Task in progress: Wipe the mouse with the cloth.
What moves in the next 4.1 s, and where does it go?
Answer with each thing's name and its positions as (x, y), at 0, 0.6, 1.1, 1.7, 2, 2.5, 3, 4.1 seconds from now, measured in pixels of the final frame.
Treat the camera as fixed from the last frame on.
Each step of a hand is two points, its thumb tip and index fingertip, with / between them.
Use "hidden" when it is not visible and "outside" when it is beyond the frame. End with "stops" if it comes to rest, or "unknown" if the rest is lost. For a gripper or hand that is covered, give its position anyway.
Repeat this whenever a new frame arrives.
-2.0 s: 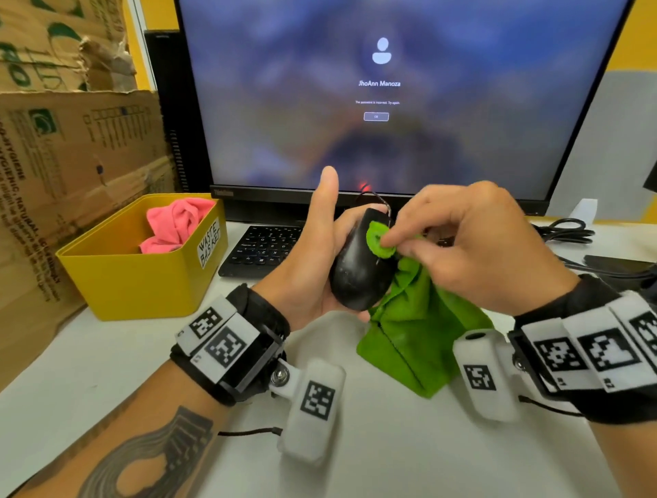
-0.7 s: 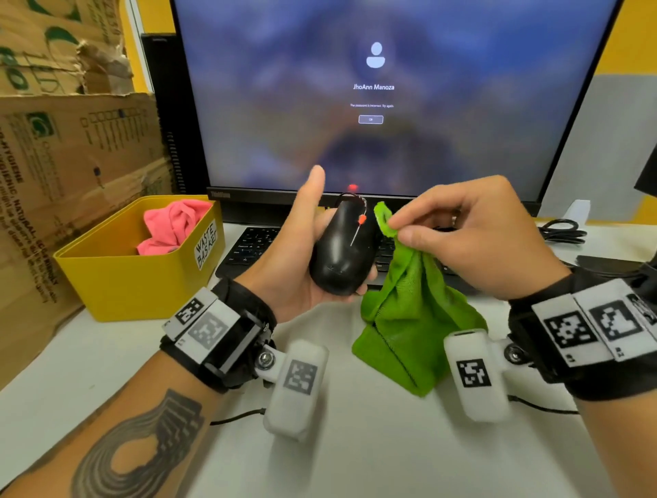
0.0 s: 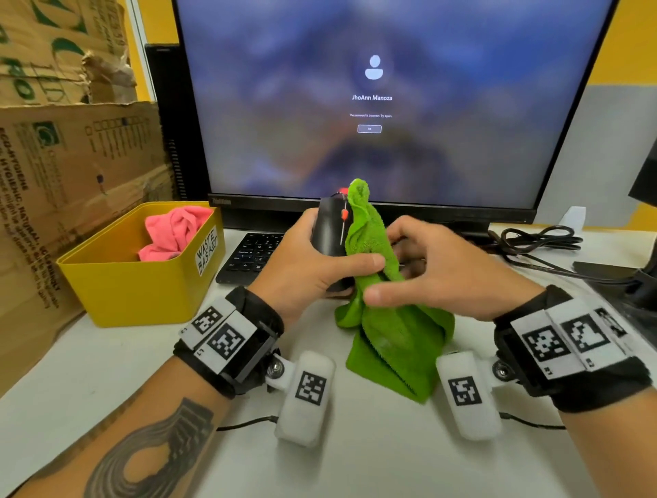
black wired computer mouse: (332, 235) (310, 227) (322, 235) (336, 241) (343, 244) hidden hidden (375, 210)
green cleaning cloth: (393, 313) (401, 276) (433, 230) (362, 305) (376, 286) (384, 288) (394, 268) (393, 293)
left hand: (383, 266)/(355, 228) (361, 242)/(336, 219) (307, 174)/(352, 219) (314, 174)/(413, 226) (308, 179)/(400, 220) (353, 194)/(414, 225) (365, 259)/(367, 265) (367, 218)/(373, 245)
right hand: (360, 295)/(373, 259) (418, 208)/(388, 215) (471, 157)/(438, 163) (338, 291)/(327, 252) (372, 237)/(374, 226) (369, 259)/(385, 222) (403, 231)/(437, 219) (396, 249)/(393, 207)

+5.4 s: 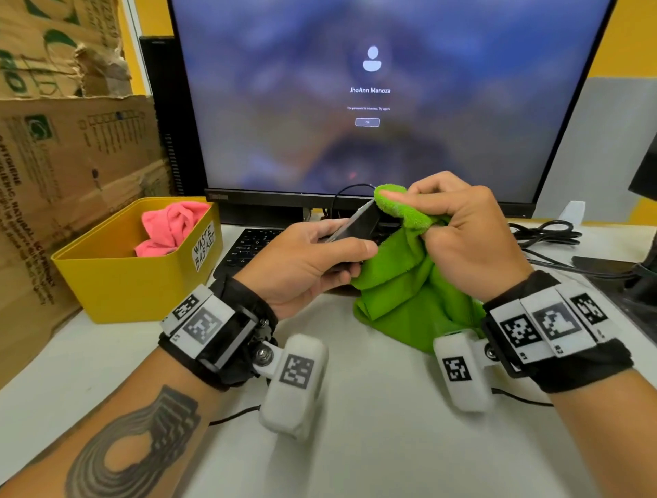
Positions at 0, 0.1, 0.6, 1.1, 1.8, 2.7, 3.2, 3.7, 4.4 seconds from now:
black wired computer mouse: (354, 229) (355, 228) (354, 223) (338, 225) (335, 225) (340, 232) (338, 243) stops
green cleaning cloth: (408, 282) (407, 282) (423, 268) (395, 302) (401, 297) (425, 286) (448, 297) (440, 286) (413, 296)
left hand: (370, 252)/(376, 240) (371, 250)/(376, 238) (369, 256)/(372, 229) (289, 170)/(362, 214) (282, 177)/(354, 216) (306, 199)/(363, 220) (329, 204)/(371, 221) (338, 207)/(378, 228) (341, 203)/(377, 228)
right hand: (411, 219)/(382, 186) (394, 219)/(374, 195) (432, 213)/(413, 173) (358, 257)/(342, 236) (378, 246)/(361, 225) (429, 236)/(441, 223) (462, 236)/(469, 240) (447, 241)/(432, 237) (395, 219)/(387, 211)

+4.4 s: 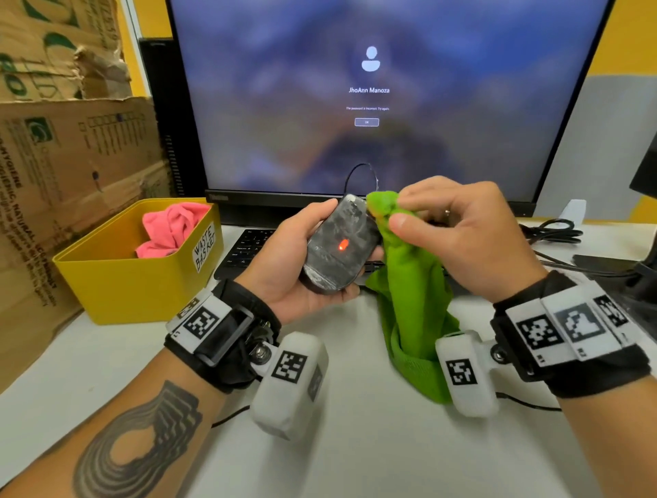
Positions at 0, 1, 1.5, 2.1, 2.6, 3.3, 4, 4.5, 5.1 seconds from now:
black wired computer mouse: (341, 245) (346, 248) (351, 252) (355, 262) (353, 260) (364, 279) (355, 260) (355, 269) (362, 277)
green cleaning cloth: (414, 296) (416, 297) (418, 306) (417, 310) (417, 307) (420, 296) (420, 276) (409, 304) (423, 285)
left hand: (341, 203)/(377, 228) (349, 204)/(380, 230) (352, 207)/(383, 232) (357, 217)/(378, 247) (356, 212)/(383, 238) (374, 236)/(378, 260) (355, 217)/(382, 243) (365, 223)/(380, 251) (369, 233)/(394, 270)
right hand: (395, 219)/(387, 211) (396, 222)/(400, 201) (392, 220)/(391, 208) (382, 227)/(394, 220) (395, 232)/(400, 222) (406, 214)/(436, 200) (429, 186)/(453, 204) (383, 226)/(426, 218) (433, 197)/(473, 208)

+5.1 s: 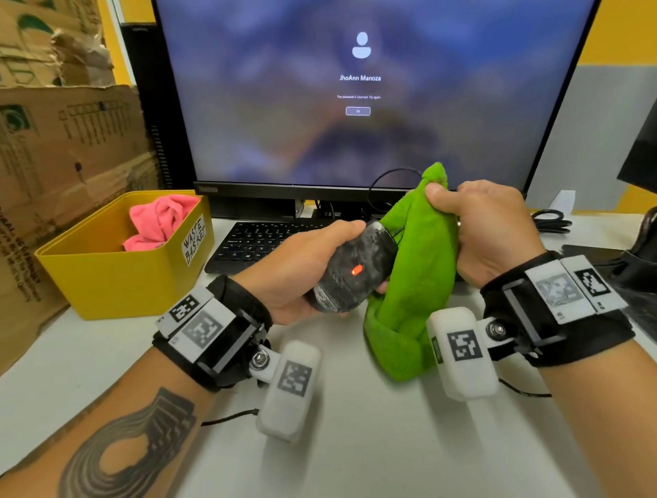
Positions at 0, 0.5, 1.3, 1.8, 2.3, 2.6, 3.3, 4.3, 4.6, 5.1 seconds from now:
black wired computer mouse: (354, 268) (349, 266) (339, 263) (354, 265) (351, 256) (354, 271) (348, 260) (333, 234) (340, 251) (333, 237)
green cleaning cloth: (415, 275) (405, 291) (406, 304) (413, 299) (413, 302) (410, 300) (413, 309) (397, 322) (406, 317) (394, 317)
left hand: (361, 223)/(386, 260) (349, 203)/(369, 238) (348, 205)/(360, 230) (356, 215)/(378, 228) (349, 214)/(372, 217) (362, 220)/(384, 226) (318, 180)/(379, 227) (304, 183)/(361, 214) (314, 192)/(366, 220) (307, 193)/(357, 225)
right hand: (425, 186)/(465, 198) (370, 205)/(373, 196) (363, 234)/(361, 226) (381, 218)/(383, 218) (390, 221)/(394, 224) (379, 216)/(380, 216) (374, 238)/(367, 232) (343, 260)/(326, 252) (368, 242)/(350, 239) (347, 250)/(328, 241)

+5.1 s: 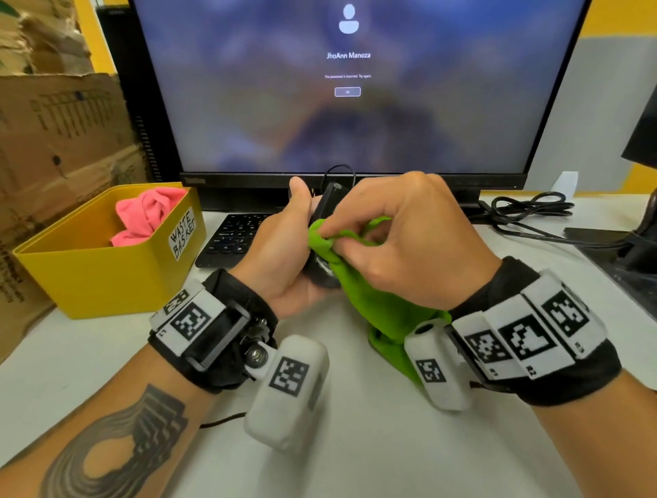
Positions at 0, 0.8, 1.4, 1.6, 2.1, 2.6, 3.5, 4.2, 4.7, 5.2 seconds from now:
black wired computer mouse: (324, 226) (321, 228) (325, 226) (330, 229) (337, 261) (335, 231) (304, 215) (310, 245) (318, 265) (331, 263)
green cleaning cloth: (388, 308) (384, 318) (384, 318) (392, 317) (389, 296) (389, 274) (396, 264) (363, 280) (381, 293) (387, 289)
left hand: (295, 181)/(349, 213) (297, 181)/(354, 205) (300, 179)/(352, 204) (301, 180)/(350, 210) (323, 181)/(374, 196) (388, 229)/(370, 222) (345, 221)/(342, 209) (318, 193)/(344, 213) (340, 213)/(355, 220) (345, 215)/(354, 220)
right hand: (337, 238)/(316, 229) (325, 268)/(326, 262) (329, 266)/(327, 257) (340, 269)/(335, 257) (344, 211)/(349, 211) (384, 177)/(404, 179) (385, 235)/(413, 219) (324, 242)/(323, 218) (335, 255)/(329, 233) (343, 244)/(343, 224)

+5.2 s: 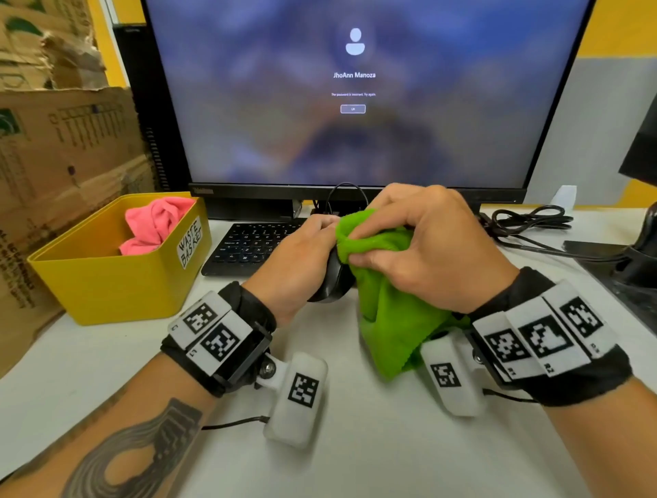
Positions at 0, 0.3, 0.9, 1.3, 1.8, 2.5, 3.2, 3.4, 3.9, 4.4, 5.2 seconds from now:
black wired computer mouse: (335, 273) (343, 262) (335, 241) (339, 247) (330, 244) (337, 252) (333, 258) (347, 264) (349, 271) (350, 277) (334, 290)
green cleaning cloth: (390, 300) (406, 278) (417, 267) (400, 267) (413, 264) (406, 272) (393, 288) (406, 274) (405, 276) (408, 280) (392, 315)
left hand: (349, 227)/(357, 231) (341, 223)/(356, 228) (334, 203)/(344, 221) (331, 210)/(360, 223) (321, 202)/(359, 219) (336, 206)/(369, 220) (341, 212)/(366, 230) (353, 220)/(376, 237) (346, 218)/(375, 240) (328, 191)/(383, 252) (331, 179)/(376, 269)
right hand: (348, 255)/(347, 236) (374, 224)/(379, 207) (410, 186)/(426, 204) (383, 234)/(375, 220) (406, 202)/(408, 200) (384, 230)/(374, 220) (357, 254)/(352, 244) (376, 228)/(373, 218) (375, 226)/(368, 215) (373, 235)/(362, 224) (360, 268)/(320, 270)

